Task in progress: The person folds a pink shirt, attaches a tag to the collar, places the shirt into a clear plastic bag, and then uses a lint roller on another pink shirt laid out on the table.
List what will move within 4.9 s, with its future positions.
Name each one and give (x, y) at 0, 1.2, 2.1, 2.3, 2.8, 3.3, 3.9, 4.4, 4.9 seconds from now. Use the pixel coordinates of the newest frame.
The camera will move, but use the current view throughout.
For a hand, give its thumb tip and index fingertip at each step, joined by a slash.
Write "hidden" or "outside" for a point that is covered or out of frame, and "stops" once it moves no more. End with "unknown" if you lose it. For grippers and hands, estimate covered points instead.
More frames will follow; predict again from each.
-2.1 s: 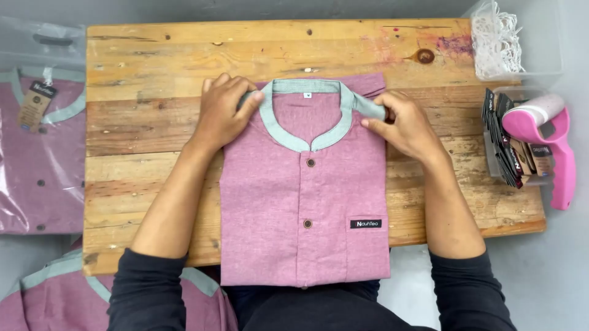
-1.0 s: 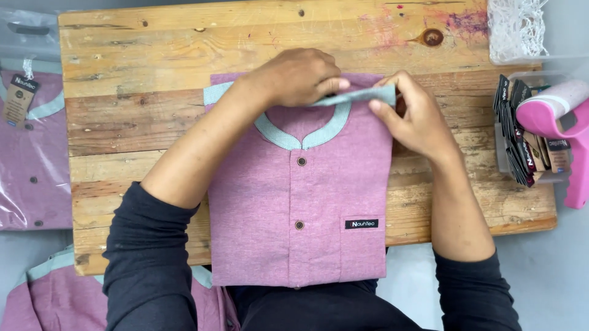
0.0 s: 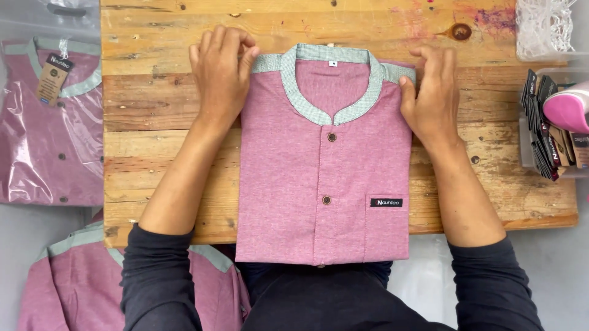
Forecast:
folded pink shirt with grey collar: (327, 156) (318, 193) (322, 188) stops
white tag string: hidden hidden hidden hidden hidden hidden (327, 104) (338, 107) (335, 119)
left hand: (262, 45)/(250, 48) (319, 115)/(313, 72) (310, 86)/(312, 71) (310, 87)/(310, 70) (306, 86)/(307, 70) (311, 89)/(314, 76) (324, 101)/(324, 100) (323, 100)/(323, 95) (325, 106)/(330, 96)
right hand: (405, 78)/(414, 53) (352, 163)/(363, 119) outside/(553, 91) (576, 47)/(553, 50) (531, 42)/(530, 36) unknown

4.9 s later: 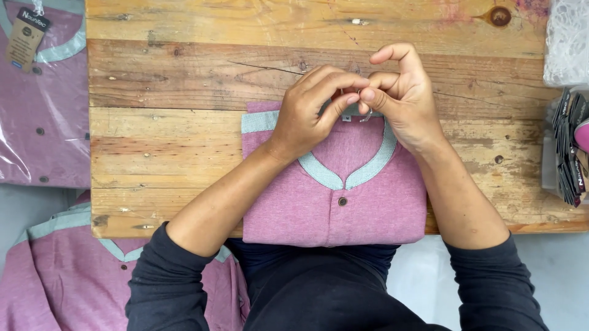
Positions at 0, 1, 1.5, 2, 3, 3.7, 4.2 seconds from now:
white tag string: (364, 110) (362, 95) (385, 102) (361, 119) (351, 120) (361, 123) (360, 121)
left hand: (358, 96)/(364, 84) (357, 93)/(355, 95) (353, 107)/(352, 107) (347, 125)/(345, 114) (343, 120)/(342, 113) (334, 119)/(338, 112) (336, 120)/(339, 113)
right hand: (362, 92)/(377, 64) (361, 100)/(361, 82) (382, 91)/(386, 91) (357, 116)/(364, 119) (345, 122)/(355, 119) (353, 125)/(360, 116) (355, 119)/(361, 121)

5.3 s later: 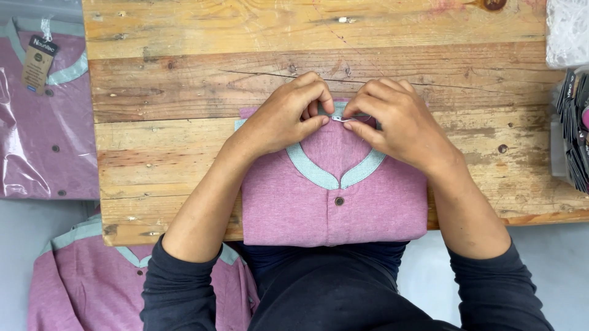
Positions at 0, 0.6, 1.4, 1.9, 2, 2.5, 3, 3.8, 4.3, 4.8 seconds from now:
white tag string: (351, 119) (364, 125) (350, 120) (361, 123) (355, 117) (368, 134) (369, 131) (361, 110) (360, 122) (359, 124)
left hand: (324, 122)/(326, 112) (323, 123)/(327, 120) (334, 123)/(331, 117) (344, 117)/(343, 109) (356, 121)/(356, 112) (363, 125)/(367, 119) (360, 118)/(358, 118) (336, 116)/(336, 113) (337, 125)/(333, 115) (337, 121)/(333, 117)
right hand: (345, 125)/(348, 116) (388, 300)/(325, 297) (347, 123)/(350, 115) (354, 118)/(356, 118) (356, 118)/(359, 118) (375, 121)/(351, 96) (364, 134)/(359, 115) (363, 109)/(369, 106) (348, 122)/(353, 121) (343, 122)/(349, 122)

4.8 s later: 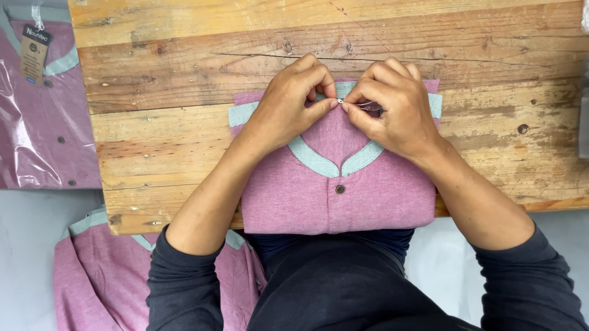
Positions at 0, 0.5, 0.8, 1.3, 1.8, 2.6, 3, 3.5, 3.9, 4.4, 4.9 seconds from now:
white tag string: (361, 105) (347, 103) (339, 102) (343, 101) (341, 98) (348, 99) (348, 99) (348, 99) (323, 102) (326, 102) (337, 100)
black and brown hang tag: hidden hidden hidden hidden hidden hidden hidden (396, 168) (320, 172) stops
left hand: (336, 104)/(330, 99) (324, 108)/(322, 98) (324, 108)/(325, 99) (321, 103)/(321, 103) (318, 103)/(326, 93) (317, 90)/(323, 91) (317, 94)/(321, 92) (317, 85)/(319, 89) (306, 114)/(303, 106) (309, 114)/(307, 103) (324, 101)/(316, 102)
right hand: (343, 104)/(349, 104) (339, 106)/(349, 105) (334, 104)/(344, 104) (350, 102)/(344, 88) (356, 92)/(341, 73) (562, 117)/(558, 106) outside (444, 156)/(456, 138) (333, 98)/(326, 88) (332, 95)/(324, 83) (330, 94)/(325, 47)

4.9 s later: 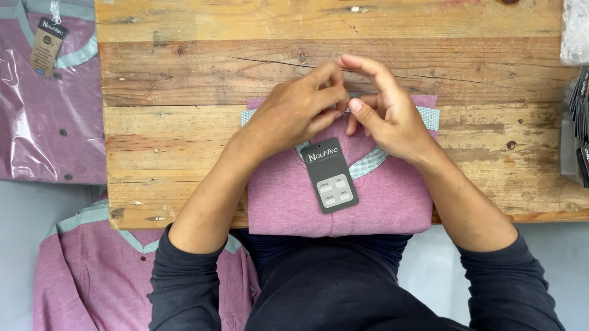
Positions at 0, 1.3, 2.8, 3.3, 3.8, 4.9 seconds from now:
white tag string: (347, 110) (334, 107) (337, 103) (335, 111) (351, 110) (367, 111)
black and brown hang tag: (329, 176) (313, 142) (332, 137) (340, 141) (334, 144) (348, 145)
left hand: (340, 108)/(333, 108) (313, 130)/(304, 115) (331, 107)/(337, 99) (333, 111)/(334, 106) (323, 114)/(320, 114) (321, 112)/(323, 109)
right hand: (348, 101)/(345, 59) (345, 106)/(345, 106) (342, 103)/(346, 108) (343, 105)/(344, 112) (366, 119)/(365, 101) (363, 112)/(370, 107)

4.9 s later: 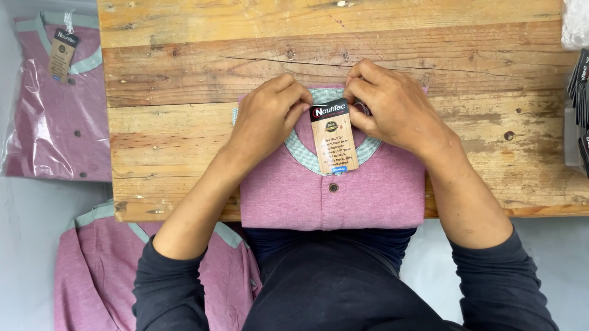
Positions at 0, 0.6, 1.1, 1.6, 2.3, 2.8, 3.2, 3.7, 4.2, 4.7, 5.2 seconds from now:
white tag string: (357, 104) (342, 83) (350, 84) (362, 71) (371, 72) (369, 82) (362, 82) (346, 89) (329, 95) (337, 91) (336, 93)
black and brown hang tag: (333, 137) (332, 127) (333, 127) (333, 128) (333, 131) (333, 134) (331, 98) (359, 66) (362, 48) (361, 63) (390, 80)
left hand: (305, 105)/(306, 102) (337, 80)/(339, 82) (347, 78)/(357, 48) (360, 69)/(354, 79) (365, 81)/(368, 92) (369, 88)/(359, 97) (323, 121)/(361, 91) (333, 99)/(337, 109) (327, 104)/(325, 98) (337, 88)/(337, 87) (339, 88)/(338, 89)
right hand: (346, 103)/(353, 99) (350, 93)/(356, 93) (372, 79)/(368, 78) (374, 70)/(371, 71) (381, 61)/(379, 57) (370, 76)/(368, 72) (376, 66)/(379, 72) (350, 94)/(358, 97) (321, 108)/(337, 109) (340, 91)/(352, 98) (344, 90)/(350, 92)

